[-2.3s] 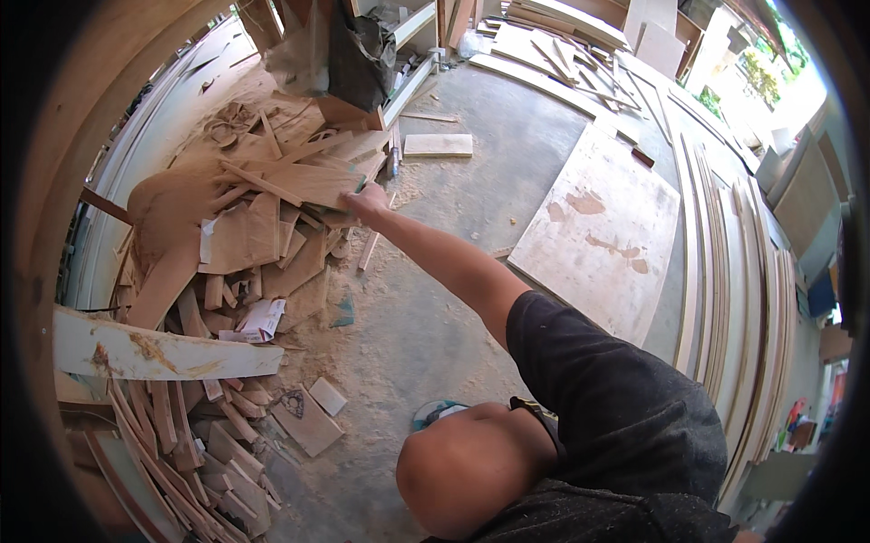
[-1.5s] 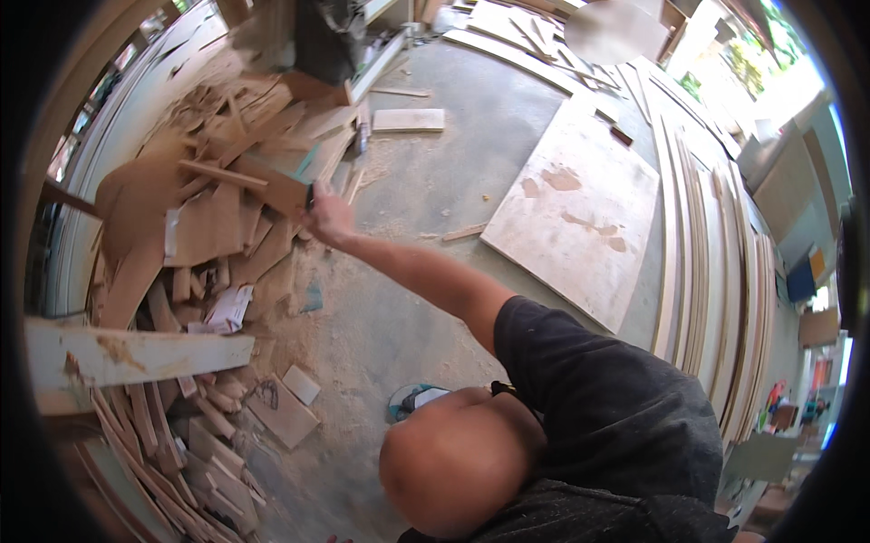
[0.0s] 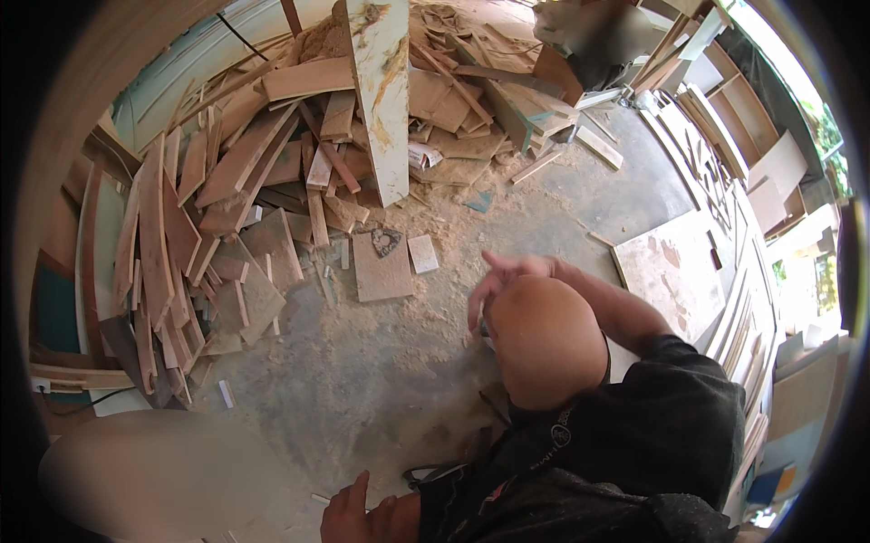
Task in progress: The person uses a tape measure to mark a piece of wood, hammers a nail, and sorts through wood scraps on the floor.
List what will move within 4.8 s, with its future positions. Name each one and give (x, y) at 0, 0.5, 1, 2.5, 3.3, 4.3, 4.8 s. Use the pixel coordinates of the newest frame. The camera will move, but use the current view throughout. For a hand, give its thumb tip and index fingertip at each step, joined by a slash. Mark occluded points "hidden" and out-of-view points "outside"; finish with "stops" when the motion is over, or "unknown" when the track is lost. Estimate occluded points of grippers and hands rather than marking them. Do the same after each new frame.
left hand: (393, 504)/(360, 474) (389, 516)/(354, 489) (387, 511)/(365, 504) (810, 360)/(697, 389) unknown
right hand: (483, 252)/(472, 325) (471, 356)/(454, 325) (414, 285)/(434, 270) unknown

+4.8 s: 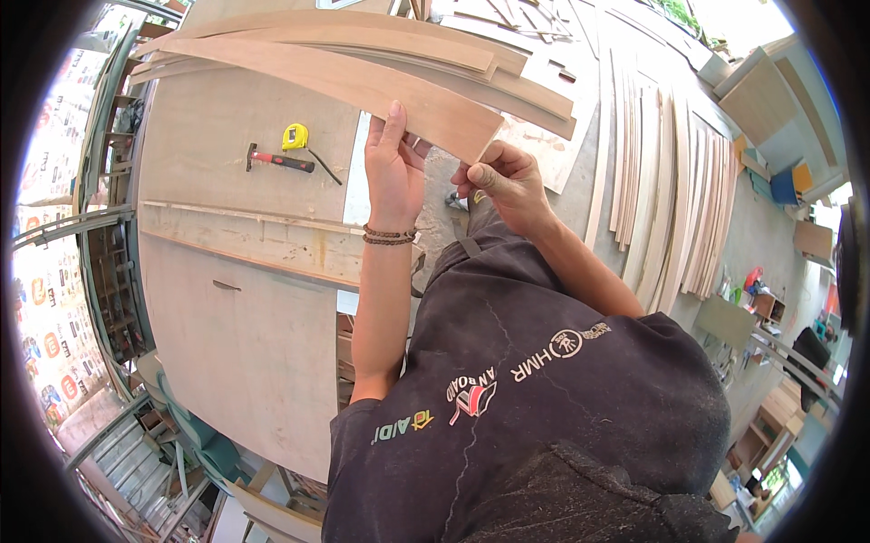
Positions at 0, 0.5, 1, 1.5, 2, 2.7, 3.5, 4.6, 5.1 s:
long thin plywood strip: (340, 79) (347, 85) (320, 135) (356, 60) (310, 46) stops
long thin plywood strip: hidden hidden hidden hidden (387, 26) (334, 85) (273, 187) (328, 422) (317, 430)
left hand: (392, 108)/(396, 92) (399, 116)/(404, 97) (346, 163)/(368, 142) (403, 145)/(417, 139) (396, 223)/(409, 217) (390, 160)/(404, 155) (346, 176)/(365, 170) (320, 397)/(325, 385) (313, 401)/(312, 412)
right hand: (472, 170)/(469, 174) (509, 131)/(490, 138) (455, 203)/(453, 202) (483, 92)/(484, 103) (473, 66)/(490, 44) (523, 187)/(526, 149) (549, 183)/(544, 157) (334, 303)/(304, 300) (319, 308)/(293, 300)

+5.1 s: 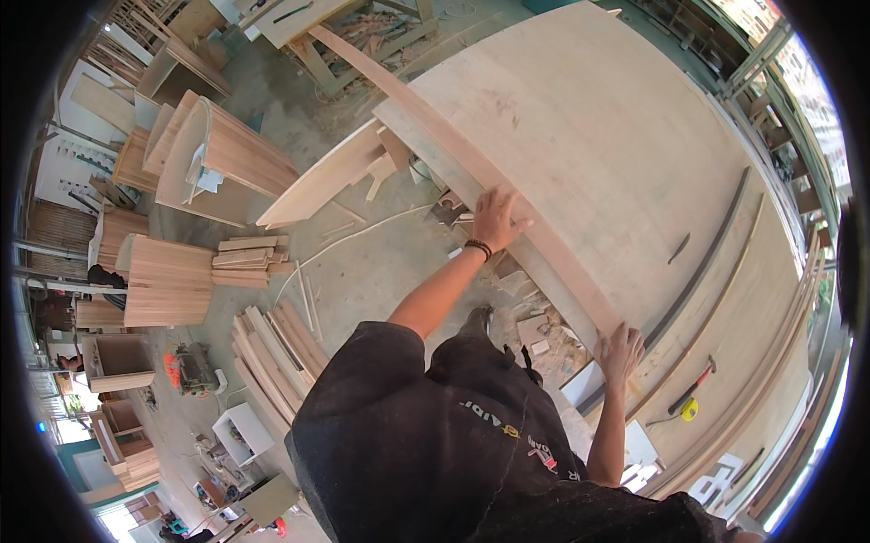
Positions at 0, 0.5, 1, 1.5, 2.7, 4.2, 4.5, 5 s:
long thin plywood strip: (489, 179) (499, 181) (522, 205) (528, 196) (512, 207) (610, 449) (604, 469) (648, 475)
left hand: (529, 222)/(513, 196) (535, 239)/(540, 202) (540, 235)/(545, 200) (549, 222)/(553, 189) (517, 227)/(533, 197) (558, 506)/(577, 510) (565, 511)/(579, 515) (595, 537)/(605, 539)
right hand: (603, 336)/(628, 321) (612, 336)/(634, 323) (629, 346)/(640, 339) (638, 333)/(646, 328) (571, 340)/(603, 327) (458, 523)/(458, 531) (466, 536)/(460, 542) (563, 539)/outside

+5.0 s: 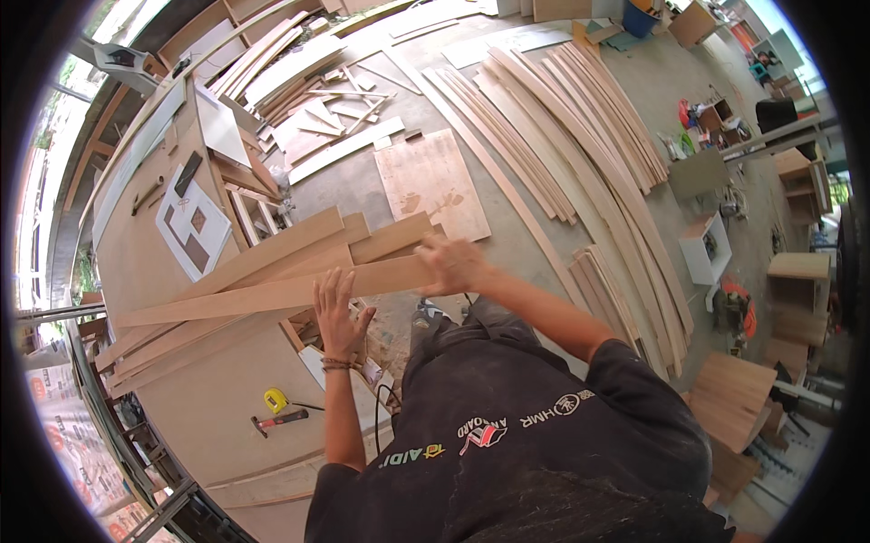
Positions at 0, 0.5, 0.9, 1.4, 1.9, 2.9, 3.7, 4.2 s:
long thin plywood strip: (292, 292) (248, 290) (220, 306) stops
left hand: (373, 306)/(348, 274) (387, 261)/(358, 246) (365, 257)/(332, 273) (414, 248)/(380, 265) (427, 208)/(393, 211) (384, 132)/(384, 149) (468, 104)/(452, 141) (512, 142)/(514, 188)
right hand: (421, 295)/(425, 260) (439, 231)/(436, 217) (576, 171)/(575, 167) (563, 158)/(561, 156) (560, 151)/(558, 150) (455, 67)/(459, 71) (460, 96)/(446, 90) (467, 108)/(448, 101)

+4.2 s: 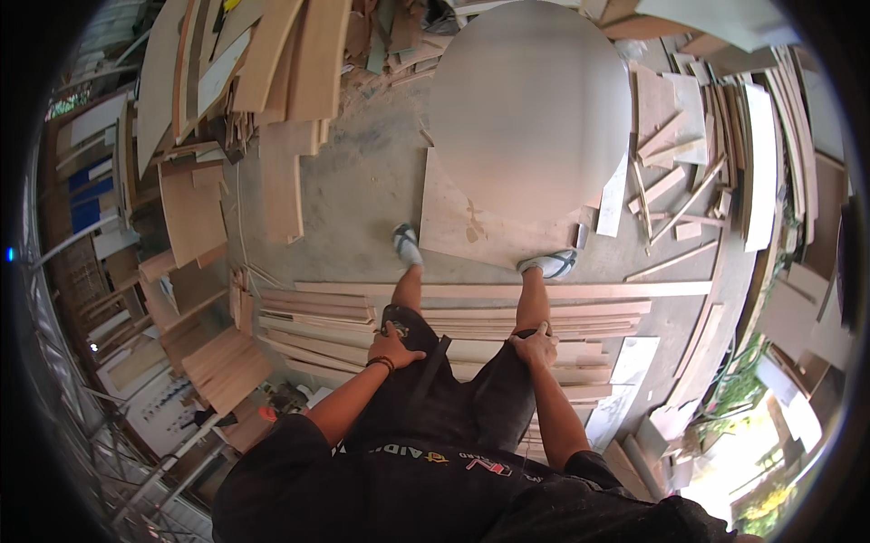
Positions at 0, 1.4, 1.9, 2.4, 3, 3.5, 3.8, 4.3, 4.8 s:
reddish-brown scrap board: hidden hidden (238, 92) (234, 94) (235, 74) (252, 69) (237, 103) stops
wide tan plywood offcut: hidden hidden (209, 135) (209, 135) (209, 135) (215, 128) (219, 123) (225, 117) (232, 98)
left hand: (424, 356)/(384, 319) (243, 190)/(240, 189) (248, 137)/(254, 139) (241, 127)/(251, 127) (237, 132)/(235, 136) (228, 142)/(235, 140) (221, 142)/(223, 139) (219, 136)/(220, 134) (224, 144)/(227, 143)
right hand: (513, 340)/(549, 324) (302, 147)/(308, 146) (257, 107)/(250, 101) (255, 98)/(252, 96) (238, 53)/(239, 43) (278, 44)/(286, 40) (270, 77)/(266, 68) (251, 116)/(248, 112) (246, 87)/(246, 84)

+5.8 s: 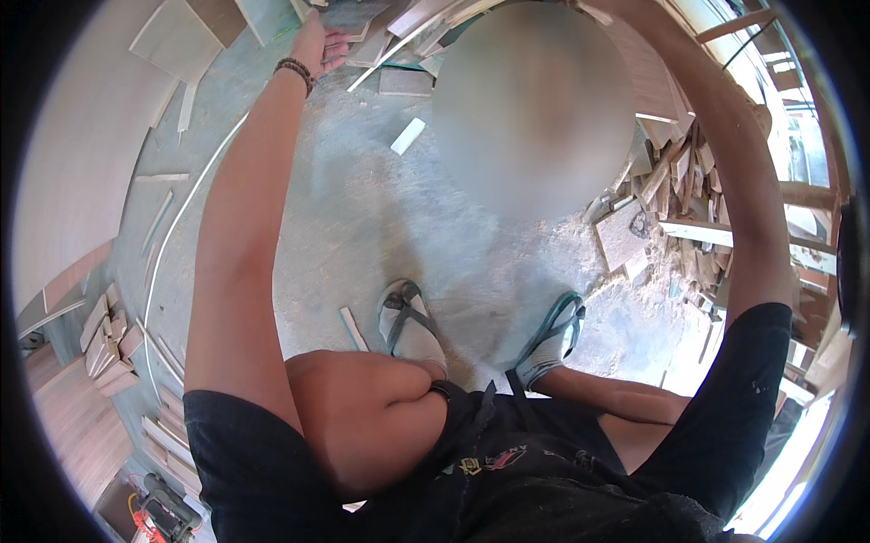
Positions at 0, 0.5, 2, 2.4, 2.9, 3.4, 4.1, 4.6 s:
dark gray scrap strip: hidden outside (334, 33) stops
small square wood piece: hidden hidden (584, 111) (671, 106) hidden hidden hidden (680, 101)
left hand: (316, 9)/(343, 29) outside outside outside (648, 21)/outside outside outside outside
right hand: outside outside (597, 169)/(566, 140) (684, 128)/(689, 61) (687, 42)/(719, 26) outside (670, 95)/(704, 76) (730, 74)/(739, 79)

